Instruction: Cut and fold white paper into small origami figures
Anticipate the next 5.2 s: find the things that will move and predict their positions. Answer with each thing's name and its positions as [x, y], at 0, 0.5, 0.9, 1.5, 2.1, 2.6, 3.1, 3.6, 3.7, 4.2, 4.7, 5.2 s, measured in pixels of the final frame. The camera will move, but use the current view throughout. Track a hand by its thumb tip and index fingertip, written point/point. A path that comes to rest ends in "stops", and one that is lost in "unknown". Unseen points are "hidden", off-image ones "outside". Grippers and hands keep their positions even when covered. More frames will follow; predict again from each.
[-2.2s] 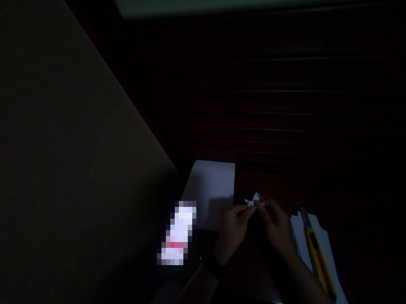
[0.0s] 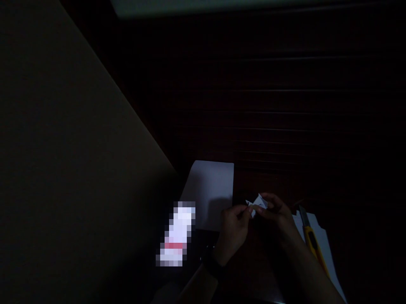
small white folded origami figure: [257, 203] [257, 204] [256, 204] [256, 204] [257, 205] [255, 203] [253, 213] [246, 215] [245, 216] [242, 217] [244, 222] [246, 220]
left hand: [252, 208]/[257, 216] [251, 208]/[256, 215] [252, 209]/[256, 212] [254, 209]/[256, 216] [254, 209]/[255, 217] [252, 207]/[254, 216] [247, 218]/[248, 214] [242, 226]/[241, 221] [240, 225]/[239, 220] [242, 227]/[238, 222] [245, 229]/[240, 224] [249, 228]/[244, 221]
right hand: [259, 208]/[262, 196] [258, 207]/[262, 195] [259, 202]/[262, 195] [258, 204]/[261, 195] [258, 209]/[262, 197] [258, 207]/[263, 197] [252, 215]/[257, 200] [245, 220]/[245, 208] [246, 221]/[245, 210] [250, 226]/[245, 213] [247, 219]/[243, 215] [248, 220]/[250, 222]

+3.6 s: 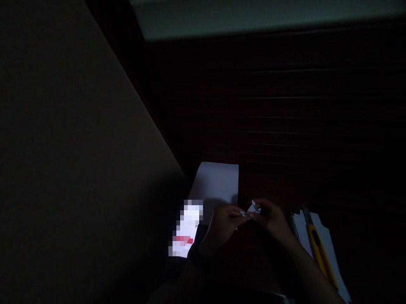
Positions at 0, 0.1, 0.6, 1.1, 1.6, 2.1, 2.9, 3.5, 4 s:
small white folded origami figure: [251, 209] [251, 210] [248, 211] [250, 216] [252, 214] [251, 204] [253, 202] [254, 215] [250, 201]
left hand: [248, 218]/[247, 214] [247, 218]/[246, 214] [248, 220]/[244, 216] [251, 221]/[246, 217] [254, 221]/[249, 216] [253, 207]/[253, 205] [249, 200]/[247, 192] [252, 207]/[254, 211] [244, 200]/[247, 199]
right hand: [250, 214]/[251, 203] [251, 214]/[250, 205] [255, 218]/[251, 207] [252, 213]/[249, 210] [253, 214]/[255, 216] [255, 205]/[255, 206] [258, 207]/[259, 199] [257, 208]/[259, 205] [254, 209]/[249, 203]

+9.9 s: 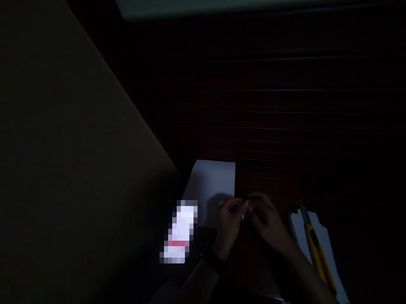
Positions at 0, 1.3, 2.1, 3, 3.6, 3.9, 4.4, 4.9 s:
small white folded origami figure: [244, 209] [247, 207] [248, 203] [253, 221] [249, 220] [246, 216] stops
left hand: [246, 204]/[244, 202] [244, 203]/[242, 200] [247, 207]/[243, 201] [254, 220]/[249, 202] [248, 210]/[246, 205] [246, 206]/[243, 203] [243, 208]/[243, 203] [243, 208]/[244, 205]
right hand: [252, 212]/[249, 210] [251, 208]/[250, 202] [251, 208]/[258, 203] [257, 210]/[254, 214] [255, 213]/[254, 218] [254, 209]/[252, 209] [253, 206]/[249, 204] [254, 207]/[250, 203]

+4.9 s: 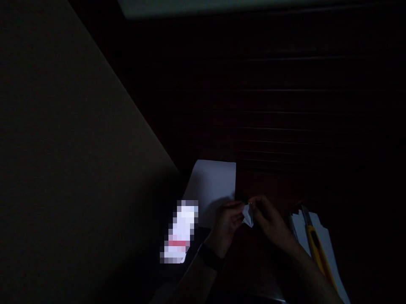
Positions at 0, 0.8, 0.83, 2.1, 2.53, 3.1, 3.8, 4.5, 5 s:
left hand: [243, 207]/[245, 205] [245, 207]/[245, 205] [245, 207]/[245, 204] [245, 204]/[245, 199] [243, 204]/[244, 199] [244, 204]/[244, 199] [250, 207]/[249, 201] stops

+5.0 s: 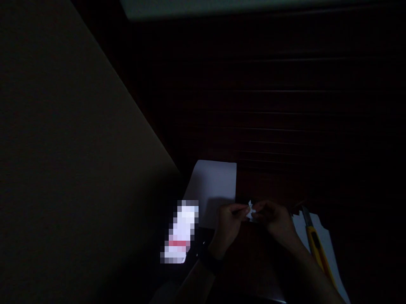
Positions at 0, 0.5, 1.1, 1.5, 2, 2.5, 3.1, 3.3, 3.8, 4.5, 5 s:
small white folded origami figure: [251, 211] [252, 214] [250, 212] [249, 209] [249, 204] [249, 206] [248, 207] [246, 214] [248, 220] [253, 226] [254, 230]
left hand: [251, 208]/[252, 208] [250, 211]/[253, 212] [249, 208]/[250, 208] [248, 208]/[251, 207] [246, 205]/[245, 200] [247, 204]/[247, 203] [250, 208]/[247, 203] [251, 216]/[249, 213] [252, 220]/[250, 222] [253, 223]/[252, 224] [255, 227]/[252, 229]
right hand: [256, 213]/[255, 210] [257, 212]/[256, 210] [255, 208]/[251, 210] [253, 207]/[252, 211] [254, 208]/[249, 200] [249, 214]/[250, 198] [255, 206]/[251, 208] [252, 209]/[249, 212] [254, 214]/[250, 220] [257, 216]/[257, 224] [256, 218]/[258, 227]

